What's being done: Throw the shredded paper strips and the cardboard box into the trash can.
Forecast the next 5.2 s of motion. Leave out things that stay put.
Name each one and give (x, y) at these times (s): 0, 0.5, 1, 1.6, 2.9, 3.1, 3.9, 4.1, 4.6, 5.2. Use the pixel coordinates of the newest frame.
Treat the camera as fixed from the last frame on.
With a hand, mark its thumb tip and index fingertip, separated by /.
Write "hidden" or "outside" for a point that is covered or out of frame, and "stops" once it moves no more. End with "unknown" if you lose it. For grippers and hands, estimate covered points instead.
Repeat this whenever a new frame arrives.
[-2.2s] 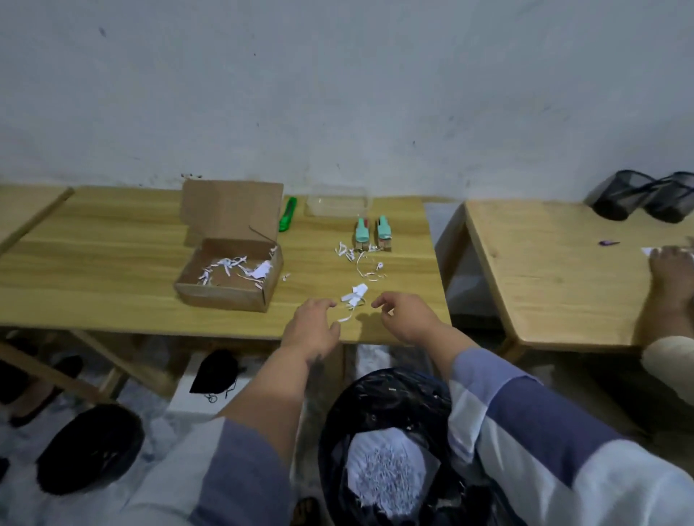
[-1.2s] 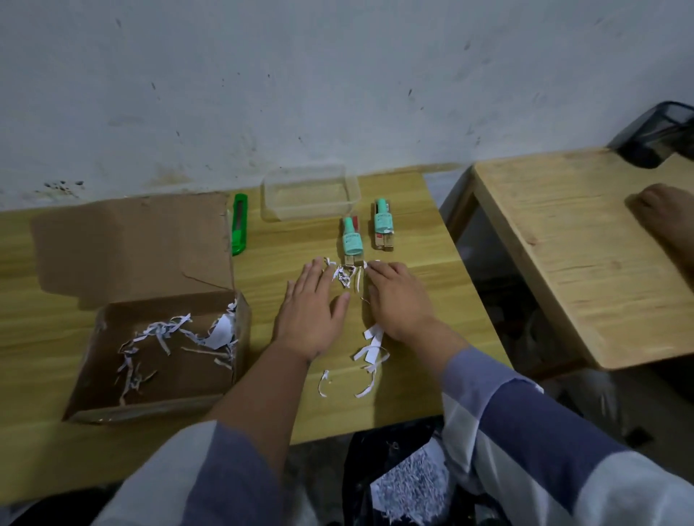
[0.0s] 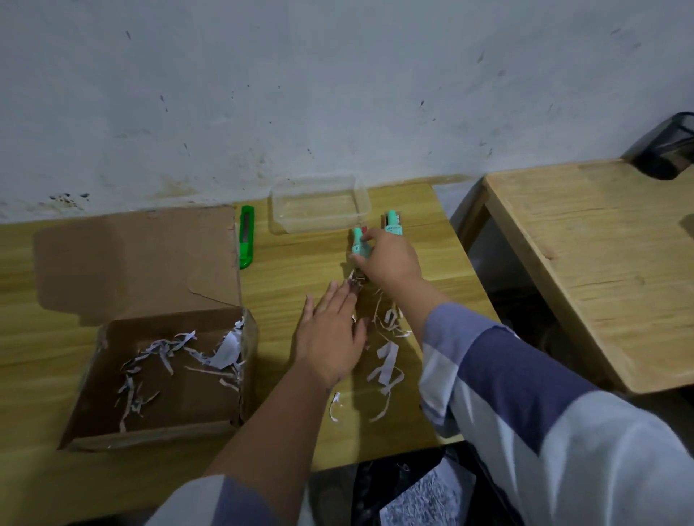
shredded white paper strips: (384, 336) (381, 345) (358, 367) (391, 343) (415, 372) (471, 426) outside outside hidden hidden
small white paper scraps: hidden hidden hidden hidden (373, 372) (373, 372) (373, 372) (373, 372) (373, 372) (435, 394)
left hand: (363, 311)/(353, 279) (362, 340)/(360, 304) (322, 376)/(314, 336) (312, 380)/(306, 337) (357, 376)/(347, 335) stops
right hand: (353, 253)/(364, 237) (364, 251)/(369, 244) (358, 337)/(348, 329) (353, 389)/(348, 374) (406, 356)/(410, 354) (465, 413)/(471, 409) outside (515, 502)/(528, 510) (395, 390)/(390, 364) (444, 396)/(430, 390)

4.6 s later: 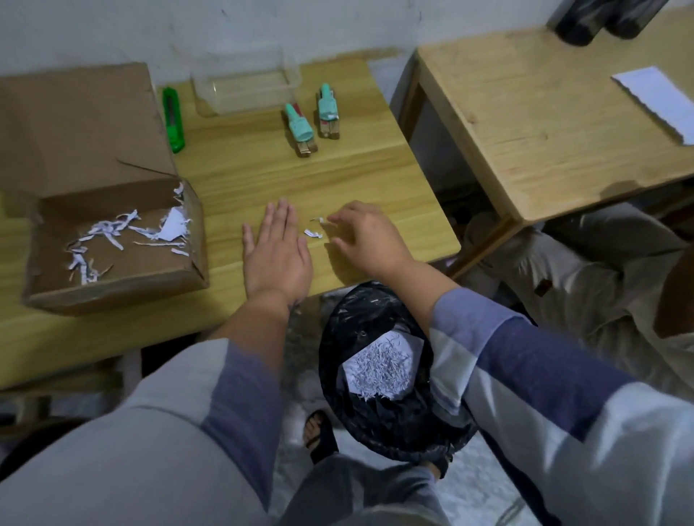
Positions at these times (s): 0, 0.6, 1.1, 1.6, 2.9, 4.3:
open cardboard box: (103, 204) (103, 204) (103, 204) (103, 204) (167, 223) (399, 367)
small white paper scraps: (316, 230) (371, 241) hidden hidden hidden hidden
left hand: (299, 234)/(287, 201) (301, 233)/(290, 201) (305, 235)/(290, 203) (276, 254)/(272, 215) (76, 254)/(54, 188) (390, 392)/(376, 370)
right hand: (335, 239)/(330, 220) (378, 240)/(367, 239) (453, 333)/(438, 328) (412, 268)/(394, 266) (231, 209)/(205, 156) (436, 361)/(426, 350)

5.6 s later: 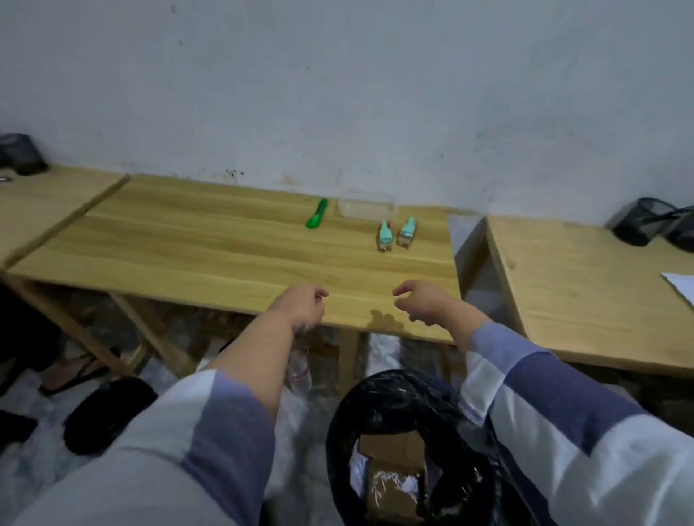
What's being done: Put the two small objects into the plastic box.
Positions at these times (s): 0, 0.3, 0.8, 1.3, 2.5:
mint green stapler: (385, 235) (385, 235) (385, 235) (391, 232) (362, 209)
mint green stapler: (407, 232) (407, 232) (407, 232) (405, 221) (361, 198)
left hand: (318, 300)/(325, 295) (294, 251)/(304, 249) (328, 217)/(331, 210) (365, 212)/(340, 187) (359, 210)/(344, 195)
right hand: (399, 299)/(394, 293) (365, 256)/(368, 253) (372, 235)/(392, 227) (382, 234)/(412, 216) (368, 201)/(366, 195)

